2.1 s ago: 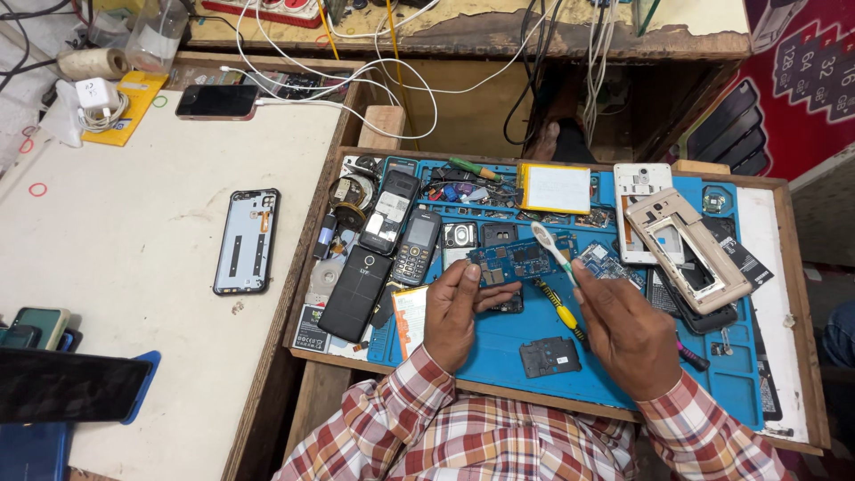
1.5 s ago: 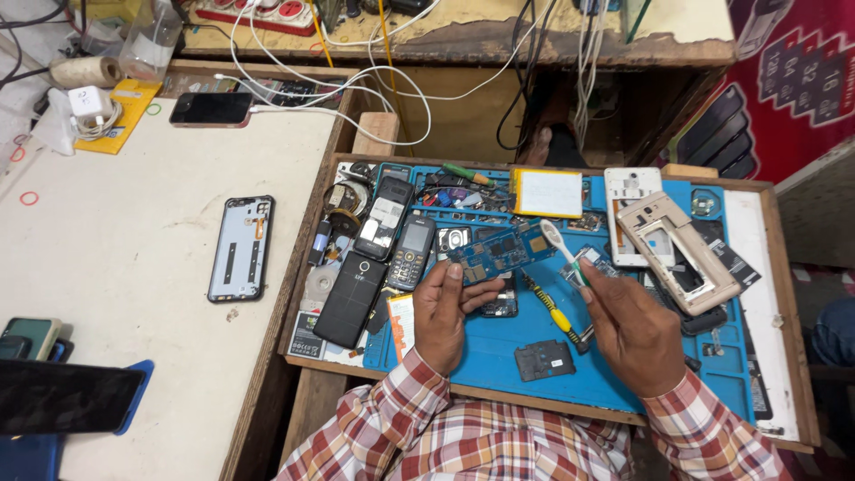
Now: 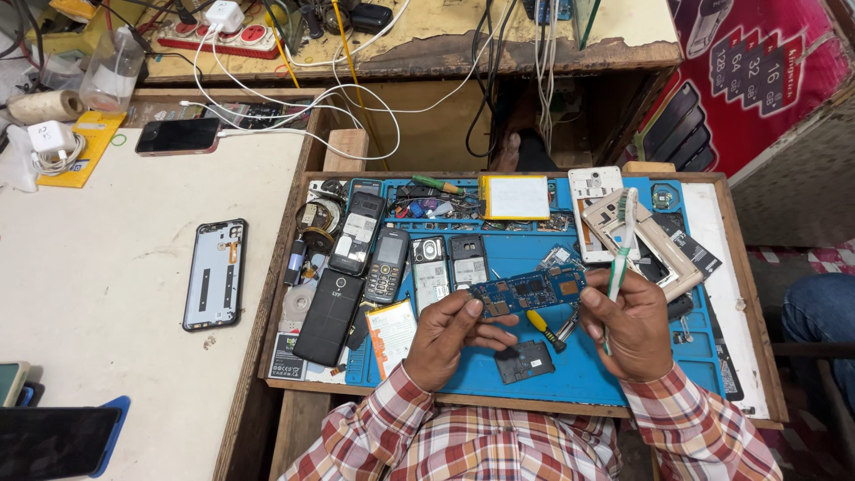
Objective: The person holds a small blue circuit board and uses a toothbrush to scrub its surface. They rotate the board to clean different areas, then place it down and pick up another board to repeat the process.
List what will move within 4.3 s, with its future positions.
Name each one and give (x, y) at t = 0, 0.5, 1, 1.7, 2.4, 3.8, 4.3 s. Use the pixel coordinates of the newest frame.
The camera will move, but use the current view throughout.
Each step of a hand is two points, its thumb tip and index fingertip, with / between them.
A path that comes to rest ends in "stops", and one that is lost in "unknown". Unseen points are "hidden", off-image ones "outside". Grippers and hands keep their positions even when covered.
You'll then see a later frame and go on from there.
blue circuit board with screen and keypad: (529, 290) (534, 294) (539, 304) (540, 313) (536, 320) (448, 264) (429, 256)
white and green toothbrush: (620, 263) (635, 261) (619, 261) (622, 256) (624, 261) (508, 309) (503, 321)
left hand: (473, 302)/(484, 321) (471, 308)/(503, 304) (505, 352)/(509, 309) (503, 337)/(509, 306) (500, 331)/(522, 330) (450, 295)/(469, 267) (432, 285)/(451, 261)
right hand: (589, 294)/(585, 285) (596, 288)/(589, 278) (587, 288)/(575, 263) (580, 282)/(573, 266) (577, 288)/(568, 274) (516, 343)/(503, 300) (516, 347)/(502, 307)

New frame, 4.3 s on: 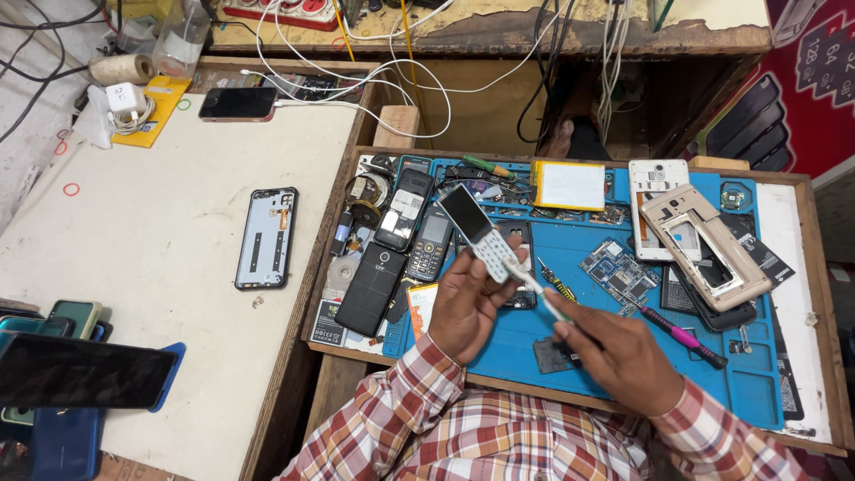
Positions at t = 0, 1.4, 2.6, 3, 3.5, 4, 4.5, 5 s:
blue circuit board with screen and keypad: (478, 232) (501, 233) (546, 294) (557, 299) (560, 283) (560, 287) (540, 307) (539, 308)
white and green toothbrush: (550, 306) (536, 306) (591, 265) (603, 263) (601, 263) (596, 267) (570, 287) (572, 287)
left hand: (480, 262)/(501, 240) (482, 264)/(518, 254) (559, 343)/(564, 299) (559, 358)/(564, 285) (552, 343)/(539, 255) (535, 302)/(532, 253) (527, 290)/(534, 280) (526, 289)/(533, 282)
right hand: (561, 334)/(550, 291) (554, 330)/(545, 291) (571, 313)/(585, 264) (584, 301)/(597, 257) (584, 302)/(595, 259) (577, 311)/(589, 265) (560, 333)/(561, 289) (559, 334)/(561, 289)

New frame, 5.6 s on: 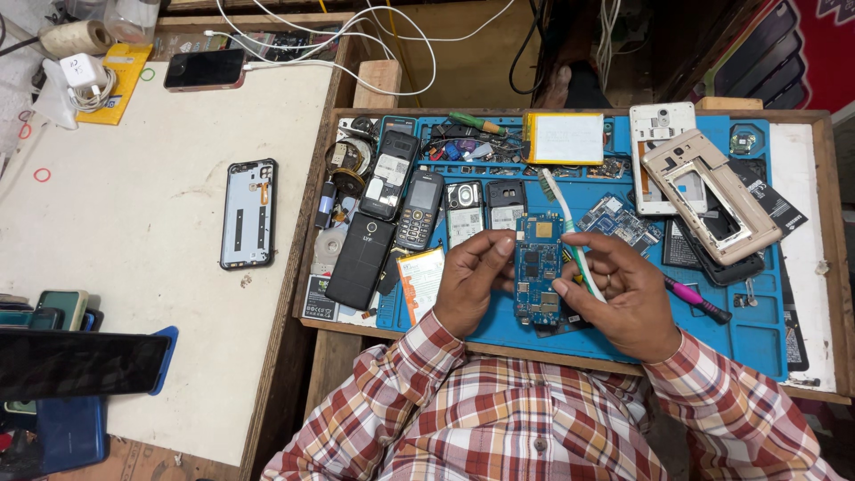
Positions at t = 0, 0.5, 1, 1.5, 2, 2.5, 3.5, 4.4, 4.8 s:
left hand: (504, 244)/(524, 241) (517, 251)/(523, 247) (513, 248)/(516, 245) (513, 248)/(516, 243) (507, 244)/(519, 238) (511, 247)/(517, 239) (519, 256)/(535, 238) (512, 245)/(518, 245) (509, 242)/(516, 242)
right hand: (561, 292)/(565, 239) (556, 295)/(558, 245) (552, 295)/(552, 245) (552, 296)/(553, 245) (554, 291)/(559, 240) (551, 294)/(566, 231) (563, 277)/(589, 209) (552, 287)/(567, 217) (549, 288)/(565, 217)

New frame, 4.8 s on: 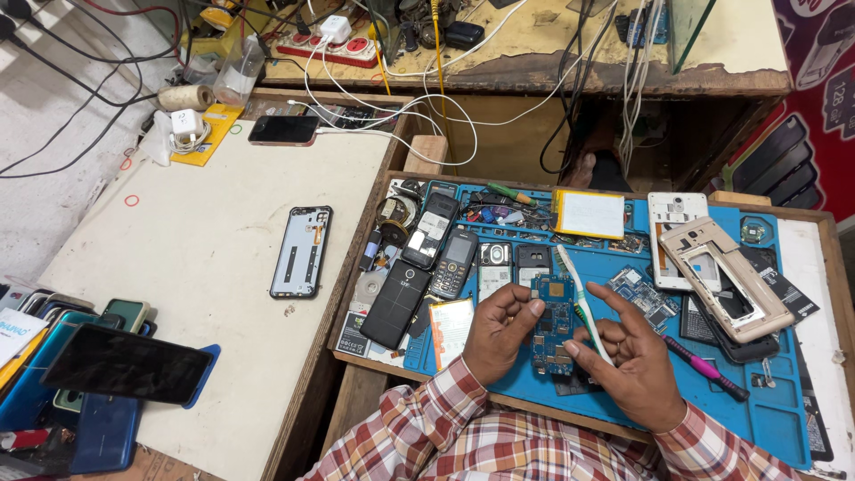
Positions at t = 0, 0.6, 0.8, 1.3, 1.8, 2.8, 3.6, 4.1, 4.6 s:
left hand: (538, 305)/(544, 306) (534, 300)/(542, 302) (535, 301)/(541, 303) (541, 307)/(548, 302) (540, 308)/(543, 306) (534, 303)/(545, 304) (534, 305)/(537, 264) stops
right hand: (573, 352)/(591, 288) (576, 348)/(595, 282) (581, 339)/(597, 286) (576, 341)/(576, 318) (570, 350)/(567, 347) (579, 346)/(575, 349) (596, 335)/(589, 344) (597, 336)/(589, 346) (586, 346)/(580, 352)

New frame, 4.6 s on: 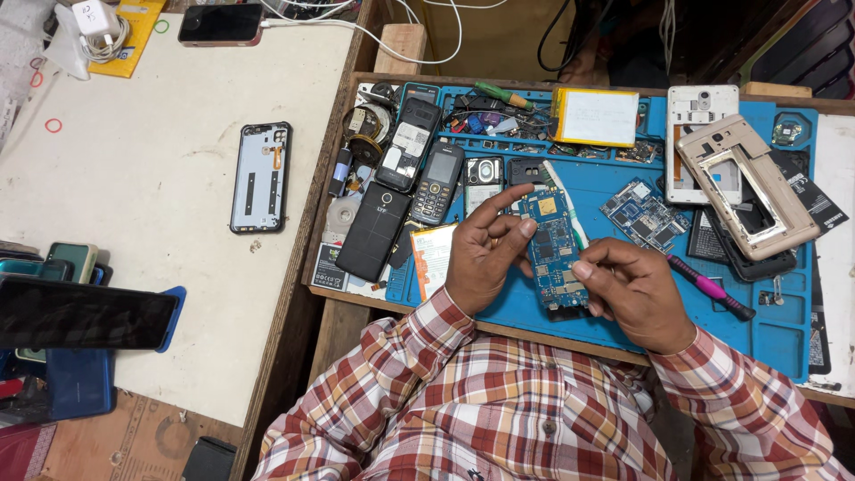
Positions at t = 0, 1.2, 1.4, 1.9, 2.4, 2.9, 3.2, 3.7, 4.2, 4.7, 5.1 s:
blue circuit board with screen and keypad: (552, 249) (555, 231) (554, 237) (518, 223) (507, 213) (503, 209) (510, 216) (515, 218) (508, 217) (528, 243) (517, 227)
white and green toothbrush: (577, 228) (588, 206) (590, 209) (591, 217) (537, 276) (533, 274) (570, 236) (564, 237) (600, 215) (601, 216) (613, 216)
left hand: (531, 227)/(531, 187) (526, 220)/(538, 225) (527, 223)/(537, 230) (490, 197)/(534, 197) (479, 189)/(522, 179) (473, 186)/(514, 170) (486, 190)/(527, 176) (490, 193)/(530, 177) (489, 198)/(532, 182) (507, 214)/(552, 213) (493, 200)/(537, 200)
right hand: (582, 268)/(575, 274) (586, 256)/(576, 252) (580, 260)/(575, 255) (598, 253)/(600, 211) (565, 300)/(547, 264) (561, 307)/(539, 270) (592, 276)/(577, 238) (593, 269)/(580, 231) (607, 254)/(604, 214) (608, 255)/(605, 218) (630, 253)/(628, 214)

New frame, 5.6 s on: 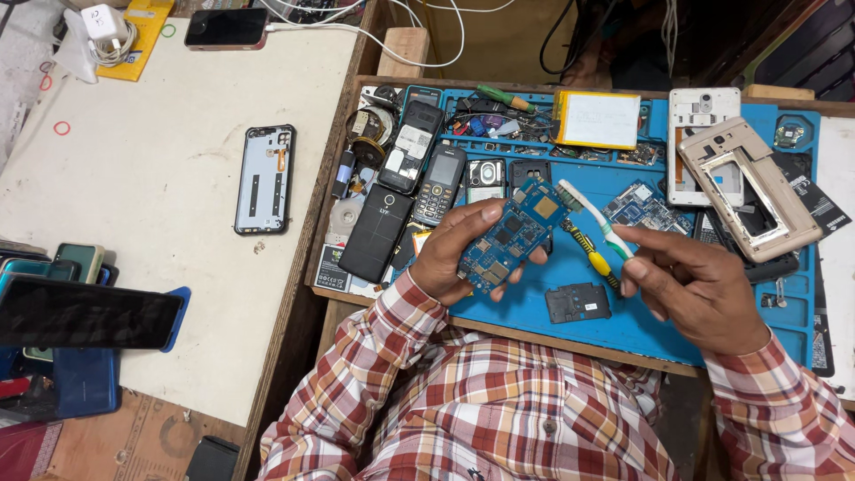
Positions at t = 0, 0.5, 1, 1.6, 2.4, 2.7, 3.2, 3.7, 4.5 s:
blue circuit board with screen and keypad: (513, 235) (507, 222) (509, 211) (466, 188) (477, 196) (497, 210) (497, 206) (507, 217) (478, 199)
white and green toothbrush: (611, 234) (619, 215) (526, 273) (546, 262) (543, 270) (534, 280) (559, 265) (548, 252) (529, 261)
left hand: (497, 209)/(541, 218) (489, 198)/(531, 197) (483, 190)/(524, 186) (433, 172)/(473, 152) (442, 176)/(493, 175) (468, 187)/(513, 191) (463, 188)/(511, 191) (475, 197)/(522, 195) (452, 202)/(497, 181)
right hand: (634, 266)/(618, 229) (631, 256)/(628, 215) (558, 295)/(541, 261) (568, 295)/(550, 254) (570, 300)/(547, 268) (573, 307)/(544, 277) (580, 299)/(556, 267) (574, 281)/(559, 244) (548, 290)/(543, 252)

